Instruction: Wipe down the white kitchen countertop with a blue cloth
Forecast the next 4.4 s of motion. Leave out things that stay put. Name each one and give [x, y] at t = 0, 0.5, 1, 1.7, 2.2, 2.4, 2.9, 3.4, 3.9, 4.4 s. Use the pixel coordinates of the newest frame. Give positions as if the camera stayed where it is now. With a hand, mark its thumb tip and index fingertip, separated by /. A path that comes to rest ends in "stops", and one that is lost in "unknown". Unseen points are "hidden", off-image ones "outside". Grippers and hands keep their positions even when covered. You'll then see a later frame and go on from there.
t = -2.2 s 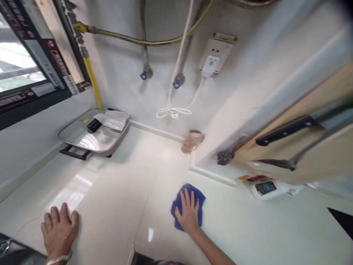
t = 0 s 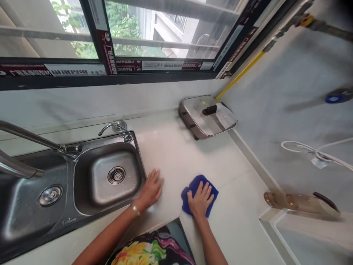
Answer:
blue cloth: [200, 197] [183, 146] [161, 125] [152, 160] [171, 205] [168, 198] [150, 152] [142, 132] [156, 175] [191, 209]
right hand: [191, 191]/[202, 183] [176, 144]/[184, 137] [152, 126]/[158, 117] [149, 166]/[139, 157] [169, 211]/[158, 197] [163, 203]/[154, 189] [144, 157]/[141, 145] [135, 134]/[134, 126] [152, 182]/[145, 170] [183, 211]/[182, 194]

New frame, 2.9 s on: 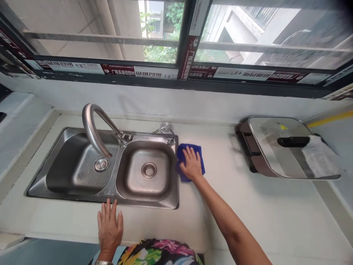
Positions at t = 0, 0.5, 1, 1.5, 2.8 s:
blue cloth: [190, 161] [187, 137] [191, 189] [223, 251] [146, 236]
left hand: [119, 213]/[116, 200] [118, 213]/[116, 201] [121, 212]/[117, 201] [143, 226]/[150, 219] outside
right hand: [182, 163]/[183, 150] [180, 137]/[181, 128] [184, 193]/[181, 178] [211, 245]/[216, 226] [139, 245]/[131, 227]

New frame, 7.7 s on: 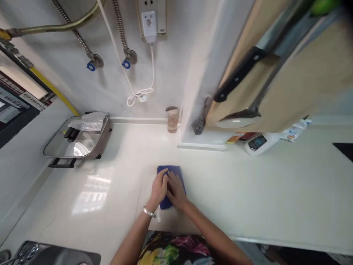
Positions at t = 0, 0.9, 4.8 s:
blue cloth: [170, 185] [166, 163] [67, 182]
left hand: [166, 176]/[168, 170] [172, 166]/[171, 156] [75, 176]/[67, 173]
right hand: [167, 190]/[166, 177] [220, 210]/[218, 198] unknown

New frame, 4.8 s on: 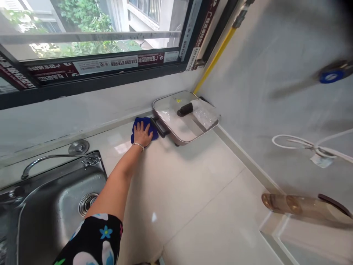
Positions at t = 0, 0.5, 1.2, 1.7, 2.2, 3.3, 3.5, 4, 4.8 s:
blue cloth: [144, 130] [113, 149] [171, 230] outside outside outside outside outside outside
left hand: [152, 132]/[149, 124] [124, 148]/[115, 140] [178, 240]/[178, 216] outside outside [231, 251]/[241, 243] [229, 248]/[243, 244] [229, 246]/[253, 253] [233, 251]/[252, 252]

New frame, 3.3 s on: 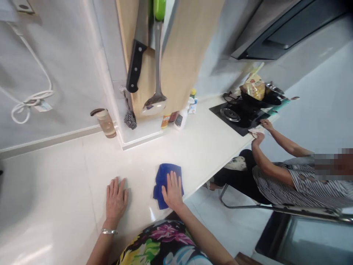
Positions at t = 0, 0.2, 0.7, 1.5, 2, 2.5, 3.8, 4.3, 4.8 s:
blue cloth: [168, 185] [171, 179] [173, 146] [170, 173] [201, 173] [205, 156] [151, 197] [174, 181] [122, 178]
right hand: [164, 187]/[167, 174] [168, 181]/[169, 168] [170, 148]/[172, 140] [166, 177]/[167, 163] [198, 174]/[199, 163] [198, 153]/[203, 148] [148, 205]/[138, 194] [167, 182]/[165, 170] [117, 186]/[109, 173]

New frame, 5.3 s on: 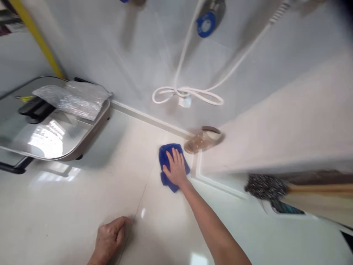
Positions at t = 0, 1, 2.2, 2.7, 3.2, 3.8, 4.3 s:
blue cloth: [173, 166] [164, 223] [154, 225] [164, 163] [167, 148] [189, 212] outside
left hand: [121, 227]/[131, 225] [123, 225]/[132, 219] [169, 227]/[174, 208] [177, 164]/[177, 153] [178, 148]/[177, 139] [202, 220]/[207, 204] outside
right hand: [165, 165]/[168, 152] [162, 220]/[167, 201] outside outside outside outside outside

